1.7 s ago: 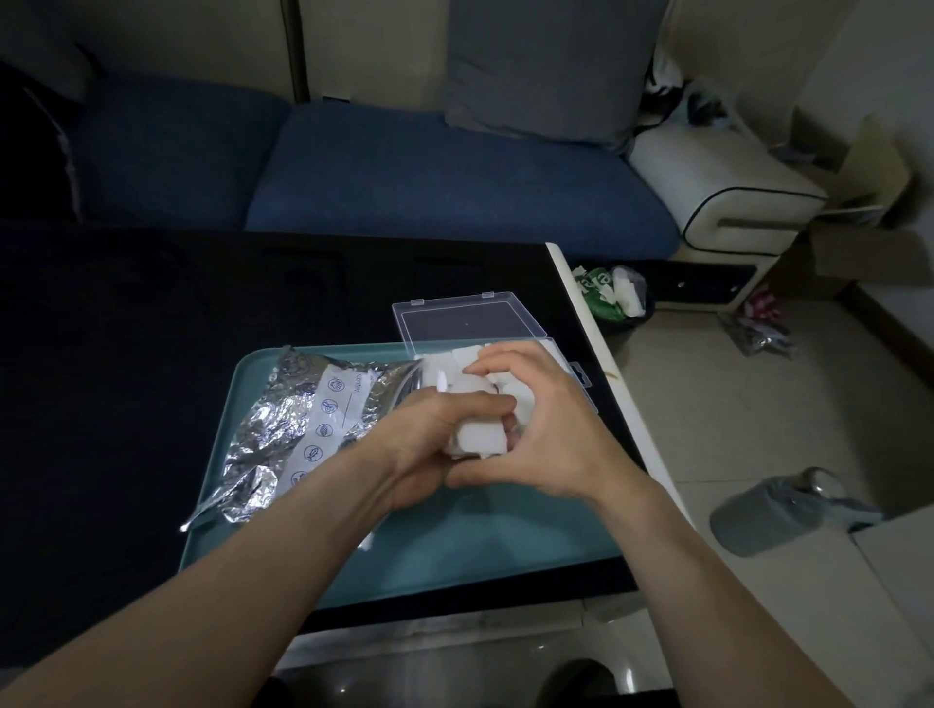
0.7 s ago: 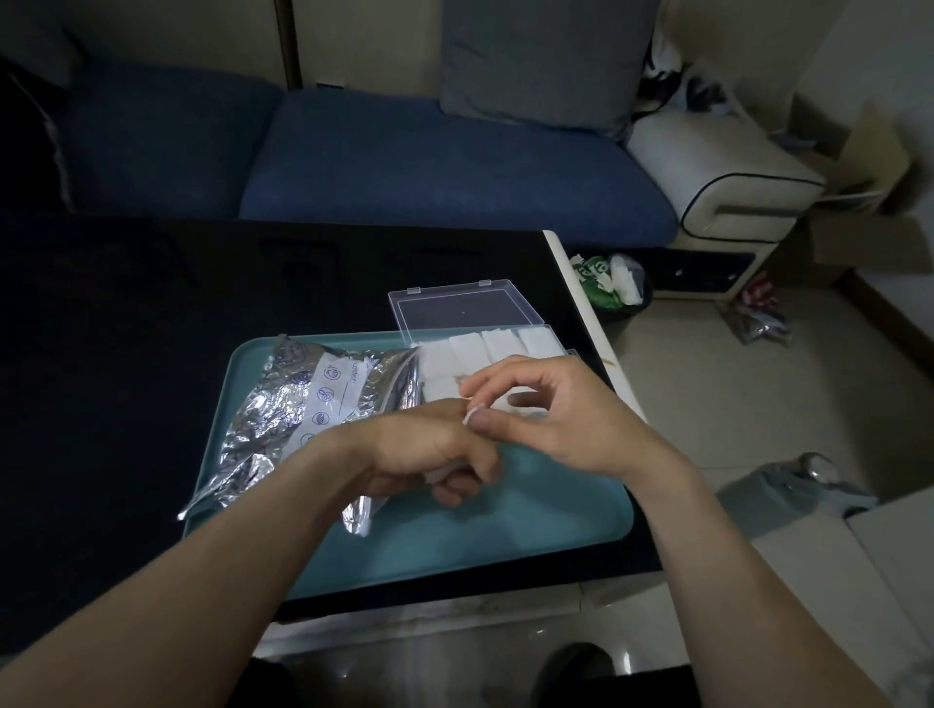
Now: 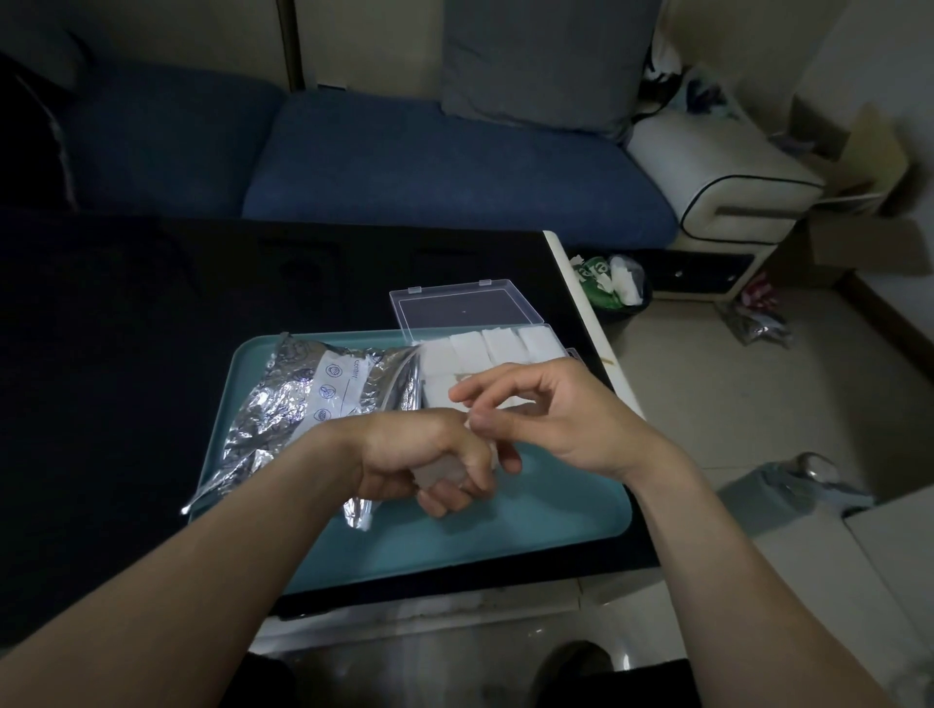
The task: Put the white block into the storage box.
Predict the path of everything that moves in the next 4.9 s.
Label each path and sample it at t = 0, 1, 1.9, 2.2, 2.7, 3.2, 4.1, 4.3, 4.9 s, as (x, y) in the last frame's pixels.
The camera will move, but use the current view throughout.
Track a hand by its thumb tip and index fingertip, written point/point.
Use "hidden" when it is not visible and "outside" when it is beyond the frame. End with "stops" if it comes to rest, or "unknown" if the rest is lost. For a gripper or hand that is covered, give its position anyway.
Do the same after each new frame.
stack of white square pads: (452, 464) (479, 431) (493, 413) (495, 419) (514, 440) (525, 450) (554, 383) (551, 385) (550, 394)
left hand: (488, 488)/(514, 472) (499, 412)/(516, 436) (533, 418)/(544, 409) (541, 434)/(545, 421) (552, 459)/(571, 463) (551, 474)/(560, 458) (515, 437)/(528, 404) (508, 436)/(528, 396) (519, 460)/(529, 405)
right hand: (480, 415)/(471, 414) (566, 321)/(558, 324) (475, 460)/(468, 337) (480, 460)/(459, 373) (503, 468)/(457, 374) (548, 467)/(516, 416) (575, 377)/(544, 365) (567, 375)/(563, 355) (571, 373)/(561, 370)

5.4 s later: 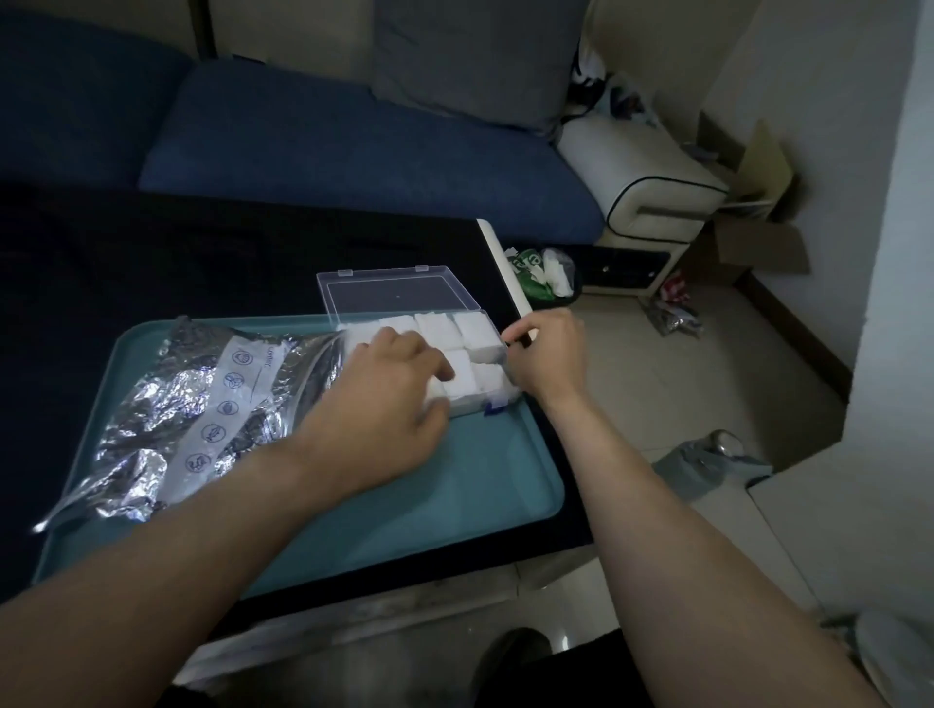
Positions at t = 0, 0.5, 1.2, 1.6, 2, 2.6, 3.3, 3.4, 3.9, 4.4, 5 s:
silver foil bag: (204, 416) (200, 427) (202, 462) (207, 460) (210, 461) (189, 419) stops
bunch of white square pads: hidden hidden hidden (268, 462) (268, 455) (359, 397) (394, 381) (395, 381) (400, 370) (396, 365) (427, 375)
left hand: (444, 397)/(448, 374) (249, 411)/(258, 385) (208, 406)/(195, 428) (278, 413)/(241, 414) (229, 401)/(208, 406) (324, 463)/(336, 298) (359, 392)/(368, 380) (368, 382)/(379, 364) (393, 386)/(381, 384) (385, 383)/(382, 381) (423, 392)/(414, 389)
right hand: (522, 350)/(498, 346) (379, 403)/(355, 396) (249, 507)/(254, 420) (235, 488)/(269, 435) (284, 436)/(293, 450) (349, 408)/(380, 418) (413, 359)/(391, 388) (412, 374)/(398, 388) (421, 357)/(420, 370) (415, 370)/(430, 357) (433, 331)/(443, 358)

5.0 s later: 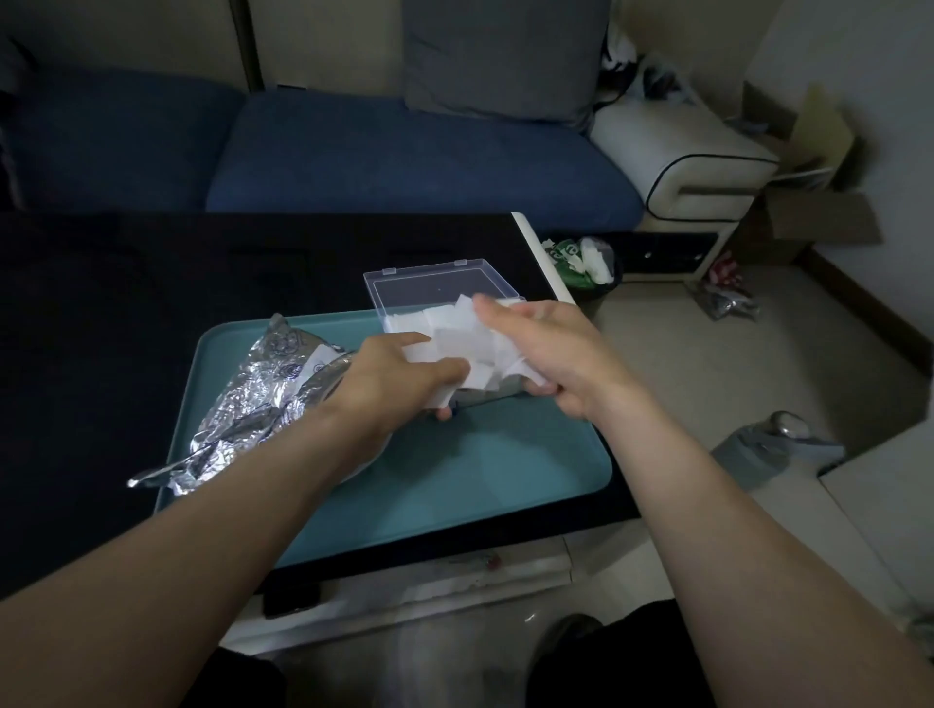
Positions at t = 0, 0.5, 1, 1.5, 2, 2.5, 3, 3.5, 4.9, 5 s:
bunch of white square pads: (470, 352) (476, 359) (467, 357) (474, 334) (486, 349) (472, 358) (471, 388) (474, 369) (485, 399) (487, 400)
left hand: (467, 367)/(458, 365) (461, 355)/(474, 359) (453, 330)/(459, 344) (449, 343)/(473, 360) (456, 341)/(468, 356) (439, 372)/(454, 378) (430, 392)/(432, 409) (443, 333)/(445, 346) (457, 345)/(471, 367) (486, 357)/(479, 394)
right hand: (473, 309)/(484, 336) (497, 320)/(505, 334) (463, 339)/(481, 328) (486, 314)/(483, 318) (492, 334)/(488, 346) (468, 359)/(470, 317) (448, 394)/(452, 360) (466, 351)/(462, 363) (473, 377)/(501, 388) (473, 378)/(497, 390)

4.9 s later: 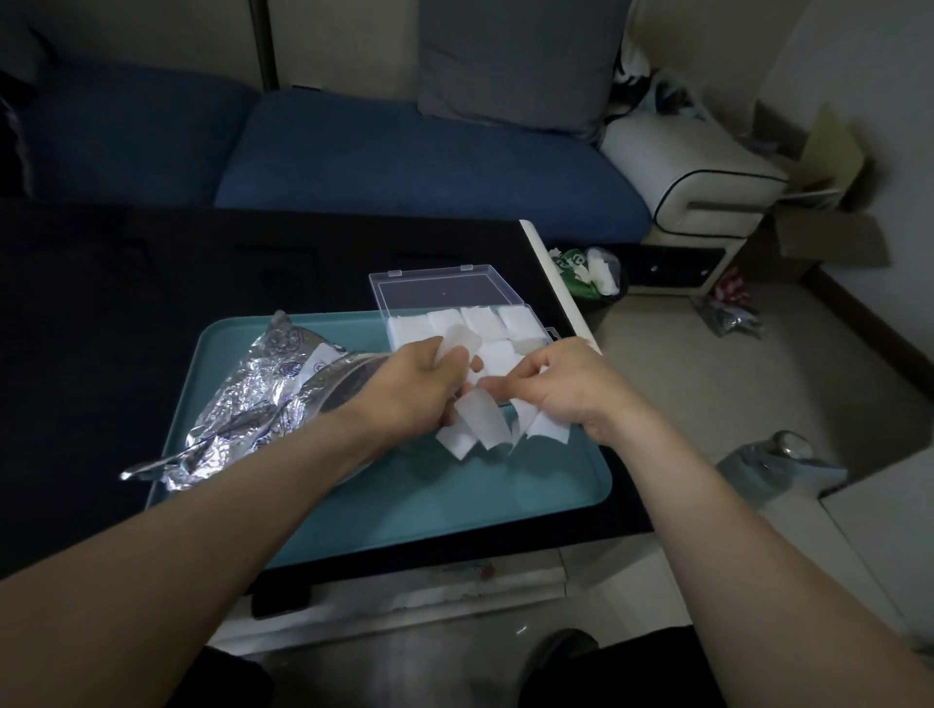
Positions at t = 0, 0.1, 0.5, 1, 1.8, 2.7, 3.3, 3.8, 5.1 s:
bunch of white square pads: (486, 406) (488, 407) (471, 392) (491, 415) (536, 430) (480, 440) (510, 391) (492, 359) (495, 343)
left hand: (460, 350)/(473, 373) (488, 363)/(480, 400) (464, 395)/(457, 395) (476, 354)/(458, 407) (462, 398)/(463, 417) (490, 371)/(505, 421) (503, 392)/(496, 398) (486, 366)/(479, 367) (487, 364)/(480, 363)
right hand: (474, 383)/(502, 395) (474, 384)/(498, 396) (471, 408)/(485, 409) (486, 410)/(497, 406) (481, 366)/(493, 398) (463, 447)/(479, 421) (517, 397)/(510, 355) (537, 328)/(542, 339) (537, 312)/(551, 321)

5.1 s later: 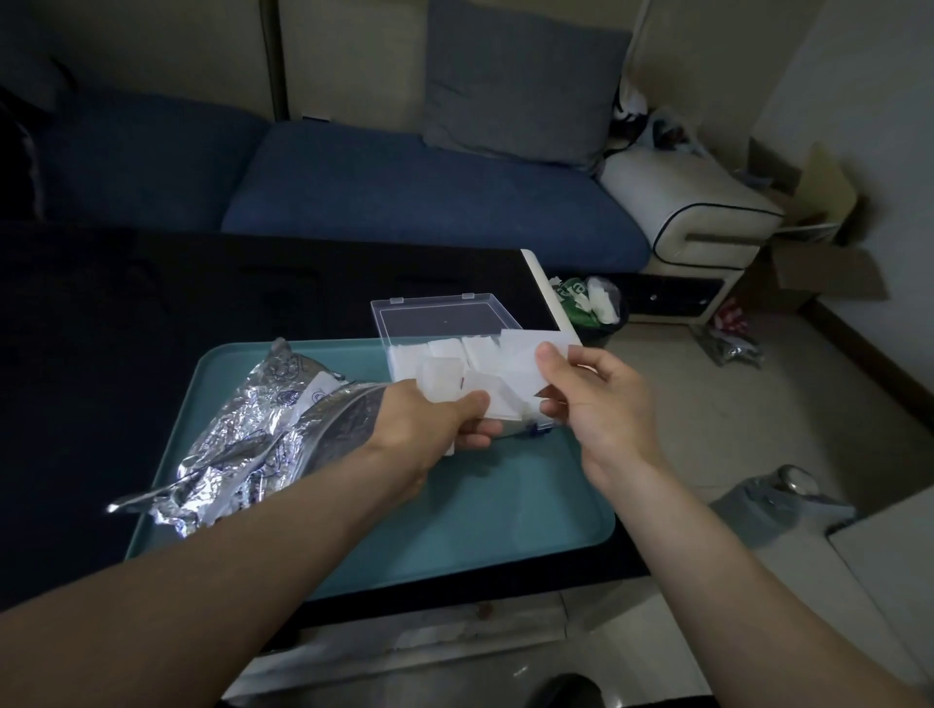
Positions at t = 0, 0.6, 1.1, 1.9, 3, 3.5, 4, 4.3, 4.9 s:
bunch of white square pads: (496, 375) (479, 380) (472, 379) (490, 439) (490, 434) (487, 440) (490, 430) (486, 426) (491, 455)
left hand: (488, 397)/(481, 395) (504, 392)/(504, 383) (499, 386)/(497, 379) (525, 376)/(553, 423) (528, 441)/(543, 426) (524, 427)/(534, 413) (529, 434)/(543, 422) (526, 430)/(527, 414) (526, 483)/(530, 483)
right hand: (539, 345)/(553, 354) (559, 342)/(547, 359) (559, 339)/(551, 358) (497, 432)/(503, 383) (460, 487)/(461, 393) (458, 497)/(460, 399) (471, 469)/(470, 378) (470, 470)/(464, 380) (505, 457)/(497, 431)

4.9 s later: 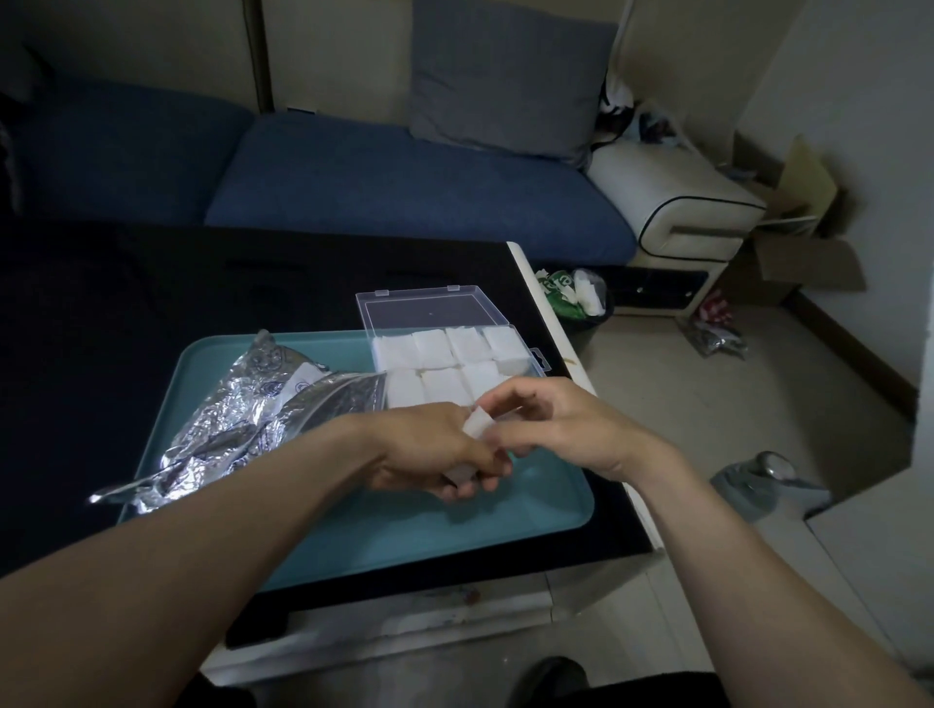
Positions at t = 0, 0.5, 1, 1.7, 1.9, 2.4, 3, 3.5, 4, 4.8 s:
silver foil bag: (255, 419) (255, 419) (255, 419) (263, 463) (253, 452) (243, 464) (254, 479) (267, 461) (222, 452) (222, 452)
bunch of white square pads: (473, 442) (537, 354) (517, 385) (514, 389) (513, 390) (513, 390) (513, 390) (513, 390) hidden hidden
small bunch of white square pads: hidden hidden hidden hidden hidden (302, 449) (318, 454) (376, 377) (396, 337) (411, 337)
left hand: (506, 468)/(509, 468) (480, 406)/(493, 385) (492, 429)/(492, 398) (366, 381)/(333, 338) (277, 416)/(261, 420) (304, 397)/(272, 404) (293, 411)/(289, 409) (294, 404)/(280, 387) (393, 339)/(392, 341) (422, 344)/(421, 358)
right hand: (485, 443)/(477, 418) (551, 341)/(545, 331) (536, 372)/(523, 351) (471, 351)/(435, 342) (355, 465)/(313, 462) (306, 491)/(316, 415) (300, 468)/(306, 457) (380, 381)/(392, 399) (403, 342)/(385, 344) (440, 318)/(437, 345)

